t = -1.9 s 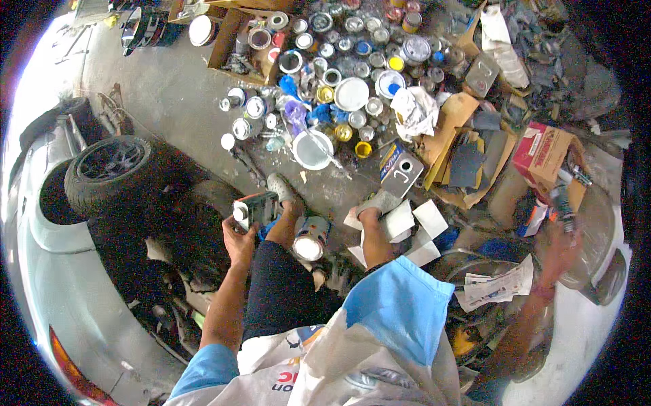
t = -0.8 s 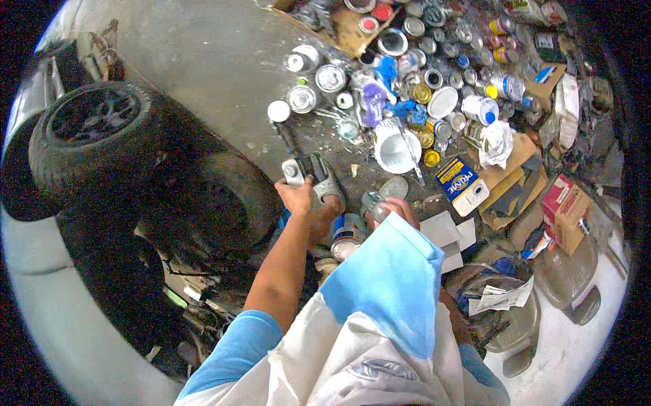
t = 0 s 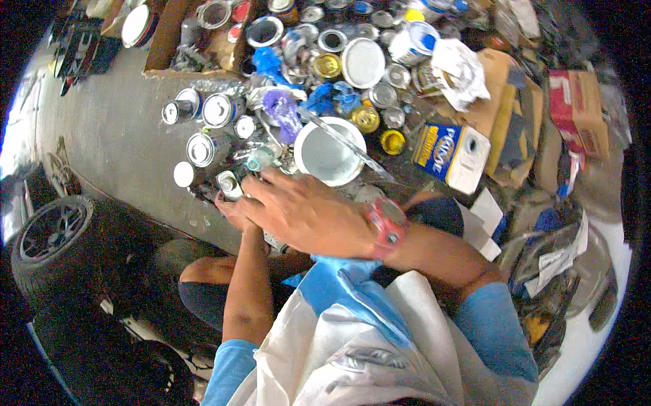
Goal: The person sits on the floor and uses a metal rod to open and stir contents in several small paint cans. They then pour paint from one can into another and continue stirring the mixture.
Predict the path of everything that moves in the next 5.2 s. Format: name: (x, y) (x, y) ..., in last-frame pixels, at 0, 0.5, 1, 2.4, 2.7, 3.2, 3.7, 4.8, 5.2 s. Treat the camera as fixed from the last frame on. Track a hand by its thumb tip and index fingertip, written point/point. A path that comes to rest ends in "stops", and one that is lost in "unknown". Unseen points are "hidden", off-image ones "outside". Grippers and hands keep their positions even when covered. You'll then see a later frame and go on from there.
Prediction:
small round metal bottle: (270, 207) (279, 237) (300, 210) (267, 175) (270, 171) (270, 171) hidden hidden hidden
white cardboard box with rags: (482, 223) (482, 223) (482, 223) (474, 259) (461, 248) (461, 258) (465, 271) (473, 285) (473, 285)
left hand: (250, 187)/(222, 190) (295, 246)/(274, 222) (307, 225)/(294, 199) (276, 180)/(271, 171) (279, 179)/(270, 166) (269, 192)/(259, 176) (253, 204)/(247, 179) unknown
right hand: (270, 222)/(253, 203) (291, 261)/(282, 246) (484, 174)/(494, 157) (451, 243)/(472, 238) (438, 254)/(447, 250) (423, 282)/(431, 273) (406, 266)/(429, 258) (425, 270)/(434, 270) (432, 270)/(435, 269)

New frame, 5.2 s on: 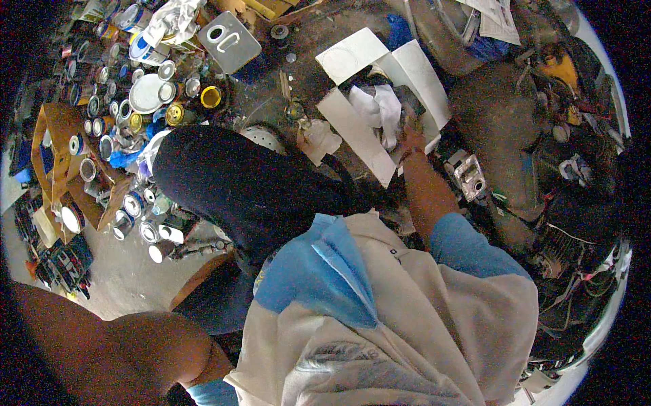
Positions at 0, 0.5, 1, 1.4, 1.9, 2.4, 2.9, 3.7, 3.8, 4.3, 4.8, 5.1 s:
thin flat metal blade: hidden hidden (346, 70) (172, 198) (173, 283) (157, 277) (148, 287) (154, 274) (153, 274) (163, 266) hidden hidden
right hand: (399, 126)/(403, 122) (400, 124)/(401, 121) (358, 85)/(355, 79) (193, 174)/(183, 169) (184, 244)/(179, 240) (175, 205)/(173, 201) (218, 54)/(217, 52) (248, 93)/(247, 86) (249, 96)/(250, 90) (260, 92)/(260, 83) (294, 80)/(295, 73) (321, 85)/(322, 79)

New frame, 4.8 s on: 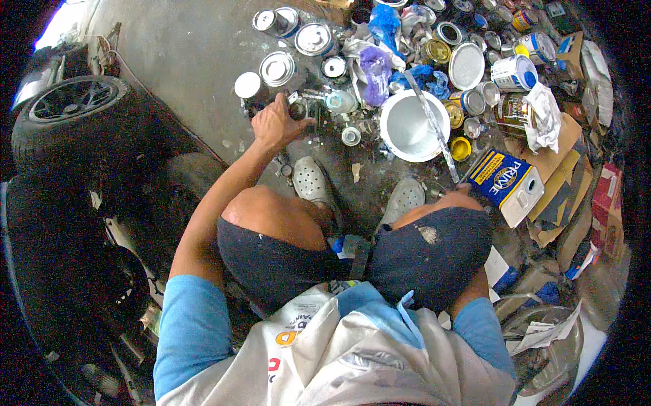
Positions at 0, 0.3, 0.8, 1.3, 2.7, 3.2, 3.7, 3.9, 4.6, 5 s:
small rectangular red and green tin: (298, 110) (295, 121) (291, 116) (291, 125) stops
thin flat metal blade: hidden hidden hidden (260, 122) (273, 113) (277, 111) hidden hidden hidden hidden
long metal rod: hidden hidden (527, 257) hidden (328, 122) (323, 128) (311, 127) (299, 120) (298, 112) (298, 115)
left hand: (311, 122)/(283, 105) (280, 132)/(282, 115) (293, 131)/(310, 129) (260, 127)/(257, 120) (270, 123)/(267, 115) (271, 120)/(271, 114) (275, 123)/(275, 118) stops
right hand: (468, 216)/(473, 213) (467, 245)/(471, 241) (503, 287)/(509, 278) (416, 201)/(410, 190) (332, 147)/(334, 158) (331, 153)/(334, 165) (319, 144)/(327, 154) (311, 135)/(322, 145) (304, 126)/(315, 132) (305, 131)/(317, 137)

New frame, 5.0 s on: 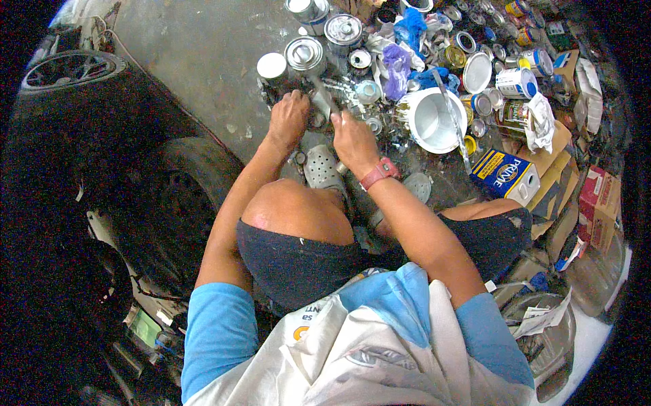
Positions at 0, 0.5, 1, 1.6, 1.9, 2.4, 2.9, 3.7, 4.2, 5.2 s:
thin flat metal blade: hidden hidden (309, 95) (304, 102) (295, 108) (302, 100) (299, 102) (299, 99) hidden hidden
long metal rod: (327, 100) (325, 97) (333, 89) (331, 91) (342, 99) (340, 110) (344, 110) (341, 108) (336, 107) (327, 87)
right hand: (334, 117)/(343, 125) (327, 115)/(337, 124) (316, 121)/(335, 118) (313, 123)/(334, 116) (326, 126)/(344, 125) (332, 140)/(347, 141) (336, 140)/(352, 148) (338, 134)/(351, 142) (337, 130)/(347, 140) (329, 112)/(335, 120)

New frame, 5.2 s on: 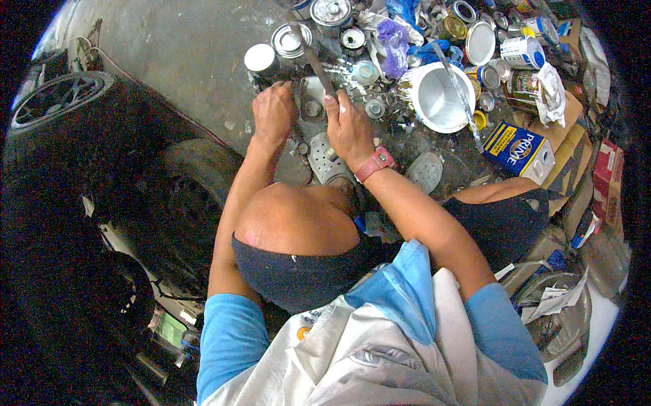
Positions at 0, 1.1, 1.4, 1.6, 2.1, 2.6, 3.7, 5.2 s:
thin flat metal blade: hidden (288, 84) (288, 83) (290, 84) (301, 118) (305, 119) (306, 119) (311, 125)
long metal rod: (319, 73) (322, 73) (322, 72) (320, 68) (340, 87) (330, 128) (319, 124) (321, 75)
left hand: (287, 94)/(288, 93) (285, 88)/(283, 84) (285, 86)/(283, 82) (284, 88)/(283, 83) (290, 129)/(293, 121) (298, 135)/(303, 127) (297, 138)/(303, 124) (304, 138)/(309, 126)
right hand: (325, 100)/(333, 107) (324, 100)/(332, 96) (324, 101)/(332, 97) (323, 100)/(331, 97) (336, 110)/(349, 114) (348, 148)/(350, 153) (335, 144)/(334, 140) (315, 101)/(326, 99)

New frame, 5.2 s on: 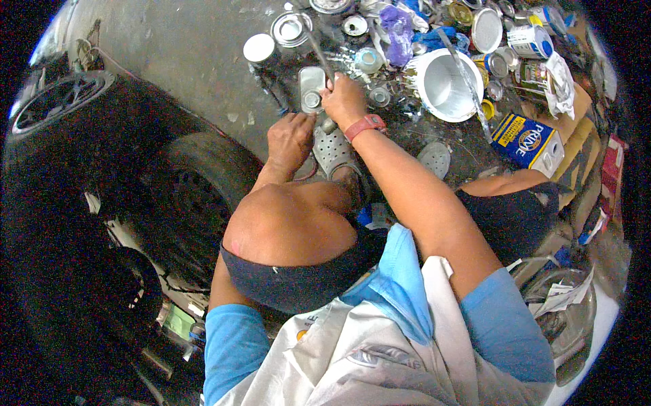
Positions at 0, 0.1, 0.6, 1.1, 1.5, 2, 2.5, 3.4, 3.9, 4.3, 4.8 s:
thin flat metal blade: (313, 114) (310, 110) (284, 101) (281, 101) (279, 102) (276, 103) hidden hidden hidden hidden hidden
long metal rod: (323, 63) (320, 63) (529, 211) (508, 218) hidden hidden hidden hidden hidden hidden hidden
left hand: (307, 127)/(312, 115) (301, 123)/(305, 113) (279, 108)/(276, 100) (235, 120)/(234, 114) (237, 121)/(234, 113) (274, 110)/(272, 109) (405, 47)/(401, 39) (493, 148)/(512, 132) (466, 134)/(477, 128) (474, 127)/(474, 123) (522, 105)/(540, 105)
right hand: (318, 90)/(329, 87) (315, 90)/(327, 89) (566, 169)/(549, 149) (497, 226)/(490, 222) (484, 198)/(481, 199) (537, 202)/(535, 191) (483, 121)/(481, 112) (541, 174)/(546, 174) (510, 194)/(510, 195) (468, 200)/(469, 201) (479, 221)/(480, 221)

